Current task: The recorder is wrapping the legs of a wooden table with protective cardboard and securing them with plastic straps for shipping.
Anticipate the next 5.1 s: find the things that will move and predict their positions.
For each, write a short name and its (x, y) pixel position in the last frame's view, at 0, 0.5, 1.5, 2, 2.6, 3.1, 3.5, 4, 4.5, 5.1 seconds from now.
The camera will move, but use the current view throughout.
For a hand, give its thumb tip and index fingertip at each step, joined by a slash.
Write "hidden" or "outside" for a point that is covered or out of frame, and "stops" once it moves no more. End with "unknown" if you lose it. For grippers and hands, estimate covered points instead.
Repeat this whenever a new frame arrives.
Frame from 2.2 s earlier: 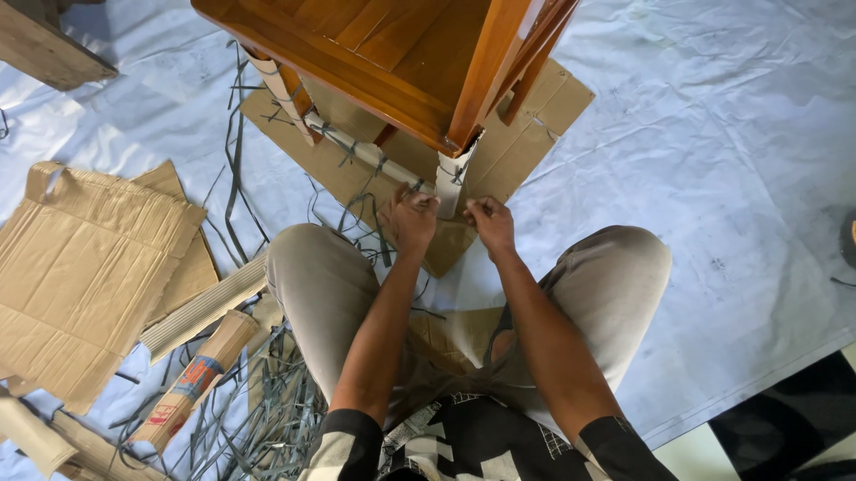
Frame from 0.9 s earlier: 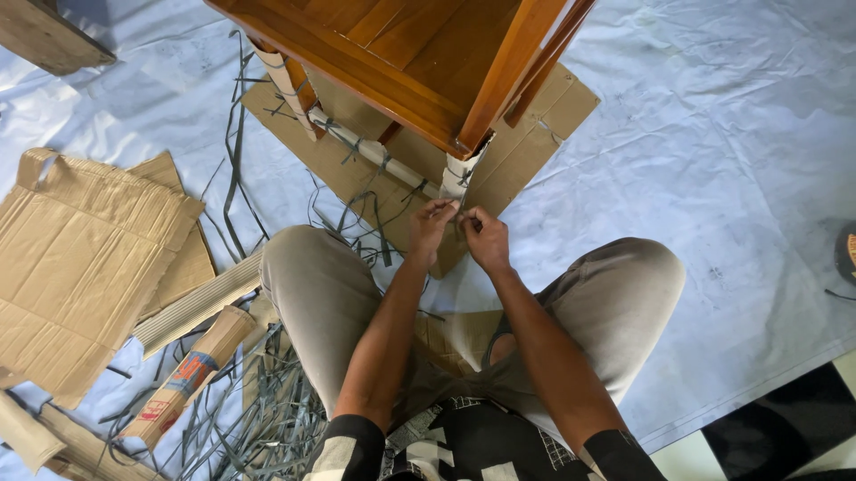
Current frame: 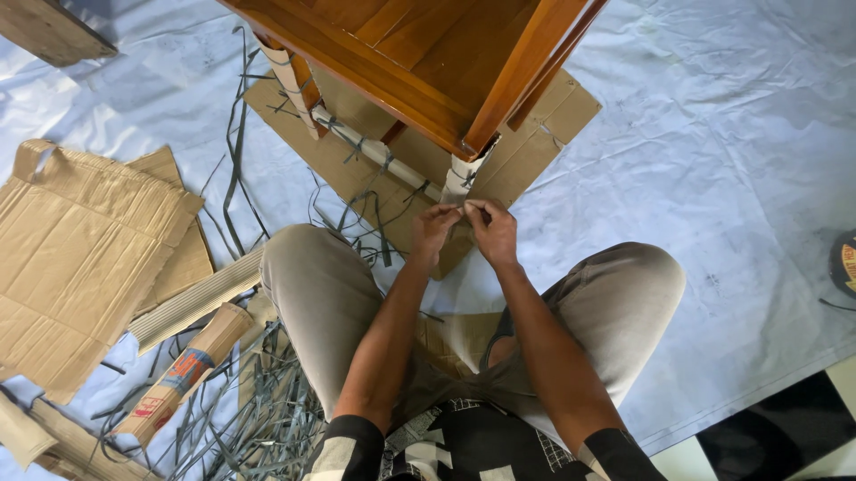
left hand: (465, 210)/(460, 209) (460, 216)/(460, 212) (454, 216)/(454, 209) (453, 214)/(452, 212) (442, 197)/(456, 203) (449, 195)/(458, 204) (459, 210)/(462, 203) (453, 207)/(452, 206) (443, 204)/(444, 204) (447, 212)/(453, 207)

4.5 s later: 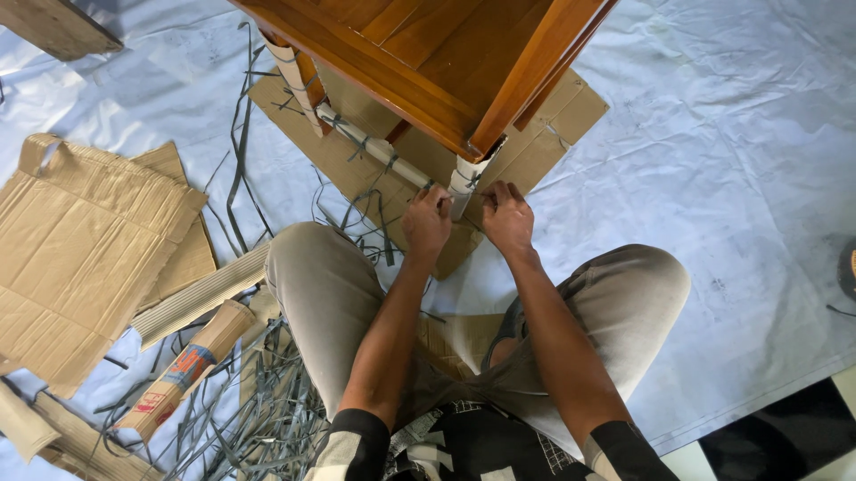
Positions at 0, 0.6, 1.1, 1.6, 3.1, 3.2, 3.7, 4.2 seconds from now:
left hand: (446, 201)/(447, 201) (450, 208)/(456, 204) (456, 205)/(457, 204) (454, 193)/(456, 200) (459, 192)/(462, 192) stops
right hand: (485, 201)/(487, 197) (473, 208)/(472, 200) (463, 205)/(459, 196) (463, 203)/(464, 195) stops

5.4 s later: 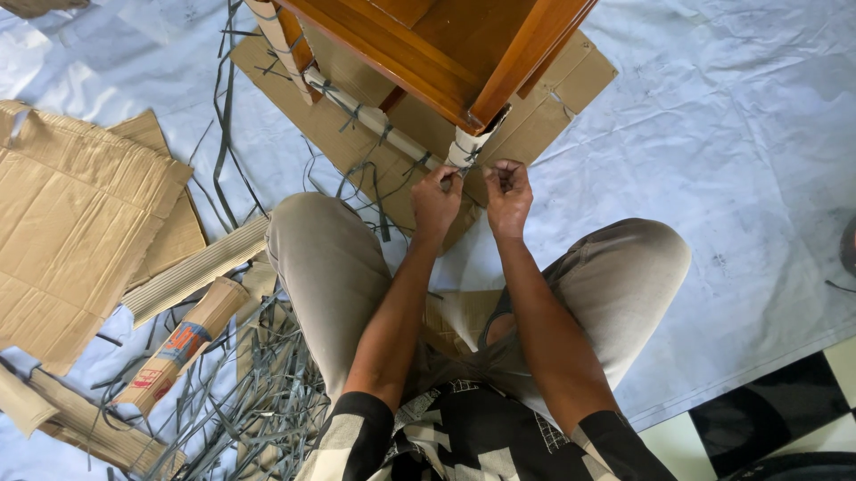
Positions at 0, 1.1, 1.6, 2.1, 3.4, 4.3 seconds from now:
grey plastic strap: hidden hidden hidden hidden (370, 301) (340, 297)
left hand: (457, 178)/(458, 172) (476, 174)/(470, 174) (476, 171)/(469, 173) (469, 193)/(461, 190) (361, 298)/(358, 296) (333, 302)/(335, 306)
right hand: (488, 168)/(496, 164) (484, 184)/(487, 176) (481, 185)/(484, 181) (462, 228)/(461, 226) (367, 286)/(365, 279) (346, 294)/(334, 289)

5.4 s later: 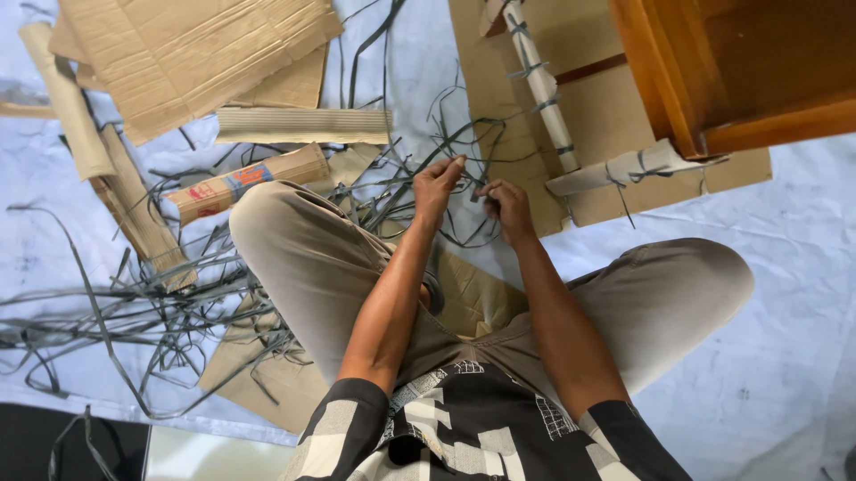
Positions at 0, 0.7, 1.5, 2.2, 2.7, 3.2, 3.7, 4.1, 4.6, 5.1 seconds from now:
grey plastic strap: (471, 180) (588, 210) (658, 176) (609, 196) (600, 208) (593, 213) (586, 216) (604, 211) (595, 206) (598, 202)
left hand: (464, 162)/(462, 160) (584, 191)/(578, 193) (618, 158)/(611, 157) (600, 186)/(594, 184) (593, 197)/(590, 186) (598, 204)/(597, 192) (595, 209)/(587, 207) (593, 211)/(591, 208) (578, 219)/(586, 215) (590, 202)/(590, 204)
right hand: (491, 192)/(483, 193) (593, 228)/(590, 232) (657, 174)/(653, 177) (634, 211)/(630, 212) (611, 227)/(608, 221) (595, 237)/(588, 233) (585, 234)/(580, 233) (622, 221)/(621, 210) (605, 208)/(607, 200) (605, 214)/(599, 200)

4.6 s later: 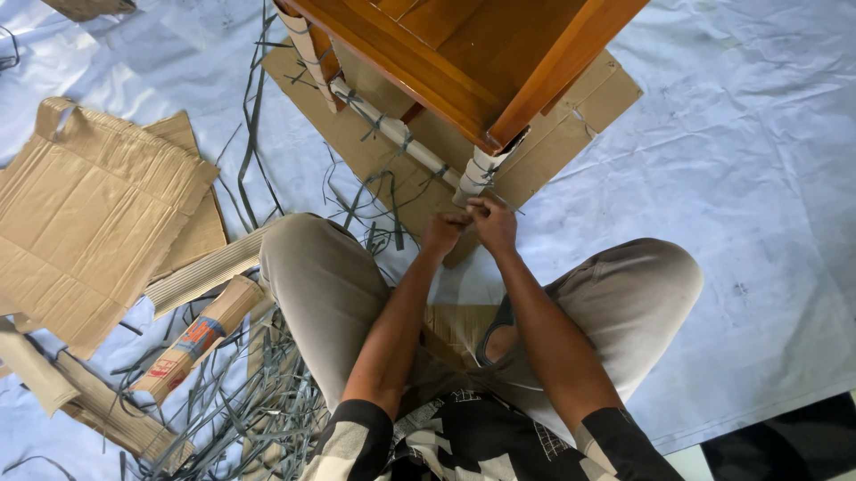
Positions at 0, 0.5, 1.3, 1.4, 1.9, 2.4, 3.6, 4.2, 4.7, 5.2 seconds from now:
left hand: (467, 227)/(471, 220) (459, 212)/(462, 213) (461, 193)/(460, 198) (460, 193)/(464, 200) (462, 209)/(469, 204) (455, 202)/(456, 203) (443, 193)/(446, 197) (447, 200)/(446, 215) (474, 209)/(473, 210) (473, 219)/(471, 214)
right hand: (469, 210)/(468, 203) (471, 216)/(461, 207) (471, 206)/(470, 206) (474, 206)/(473, 206) (471, 210)/(470, 211) (476, 204)/(481, 201) (482, 195)/(482, 192) (485, 203)/(487, 207) (469, 226)/(465, 222) (466, 206)/(472, 203)

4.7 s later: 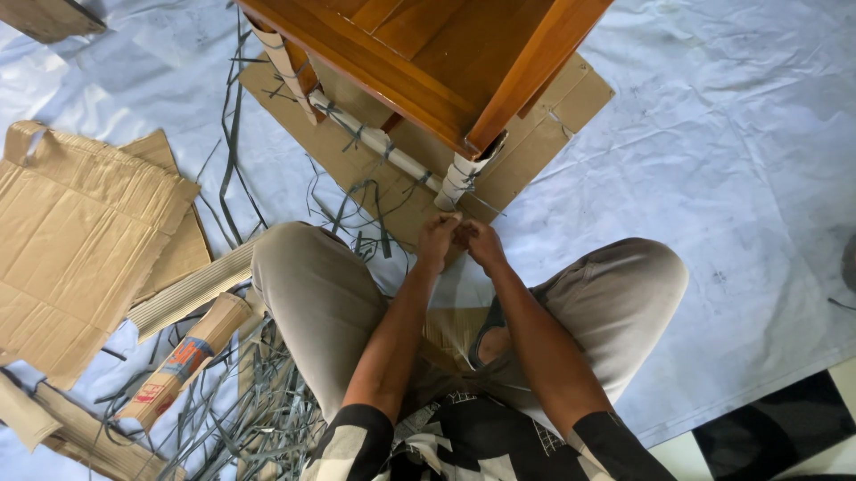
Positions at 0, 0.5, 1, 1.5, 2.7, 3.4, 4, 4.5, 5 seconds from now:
left hand: (462, 216)/(460, 217) (461, 226)/(459, 221) (462, 231)/(462, 224) (443, 216)/(449, 210) (445, 207)/(453, 214) (446, 206)/(448, 213) (450, 214)/(448, 215) (445, 213)/(444, 215) (452, 229)/(450, 229)
right hand: (457, 233)/(453, 229) (453, 214)/(459, 211) (457, 215)/(450, 210) (454, 215)/(450, 210) (456, 212)/(458, 210) (457, 213)/(453, 209) (463, 214)/(464, 213) (468, 206)/(466, 208) (482, 201)/(476, 206)

